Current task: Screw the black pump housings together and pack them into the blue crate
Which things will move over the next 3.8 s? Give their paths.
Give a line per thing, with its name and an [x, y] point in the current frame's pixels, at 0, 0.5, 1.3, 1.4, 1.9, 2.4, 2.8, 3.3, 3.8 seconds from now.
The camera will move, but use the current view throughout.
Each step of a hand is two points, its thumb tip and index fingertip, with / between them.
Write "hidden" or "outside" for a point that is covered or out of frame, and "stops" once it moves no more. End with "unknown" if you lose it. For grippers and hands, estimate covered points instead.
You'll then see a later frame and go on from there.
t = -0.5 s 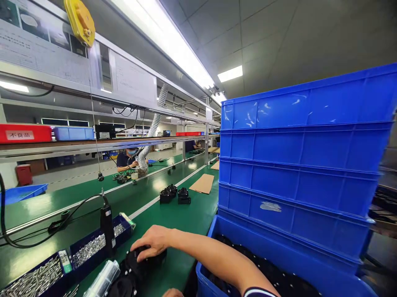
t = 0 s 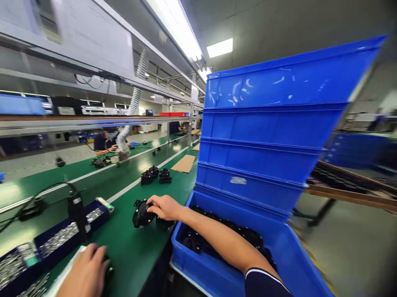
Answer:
pair of black pump housings: [151, 215] [257, 269] [262, 285] [262, 285] hidden hidden hidden hidden hidden
black pump housing: [104, 272] [185, 235] [220, 256] [220, 256] hidden hidden hidden hidden hidden
roll of silver labels: [67, 271] [67, 271] [67, 271] [67, 271] [85, 272] [84, 270] [81, 270] [84, 270] [88, 271]
left hand: [108, 256]/[110, 253] [179, 237]/[179, 236] [192, 239]/[196, 236] [160, 234]/[165, 230] [87, 278]/[78, 266] [91, 276]/[82, 259] [86, 272]/[82, 263] [82, 270]/[84, 265] [88, 270]/[89, 258]
right hand: [149, 211]/[147, 205] [244, 251]/[242, 252] [245, 259]/[241, 263] [231, 251]/[233, 260] [112, 248]/[104, 241] [106, 261]/[98, 262] [97, 256]/[98, 257] [96, 252]/[101, 257] [100, 257]/[91, 238]

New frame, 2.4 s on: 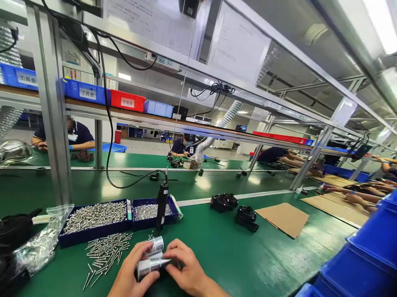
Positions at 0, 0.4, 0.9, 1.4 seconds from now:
roll of silver labels: [151, 257] [151, 256] [152, 258] [154, 264]
left hand: [154, 270]/[153, 246] [153, 263]/[154, 251] [152, 259]/[153, 253] [155, 263]/[158, 251]
right hand: [167, 268]/[162, 261] [165, 257]/[164, 257] [165, 252]/[165, 259] [166, 260]/[166, 235]

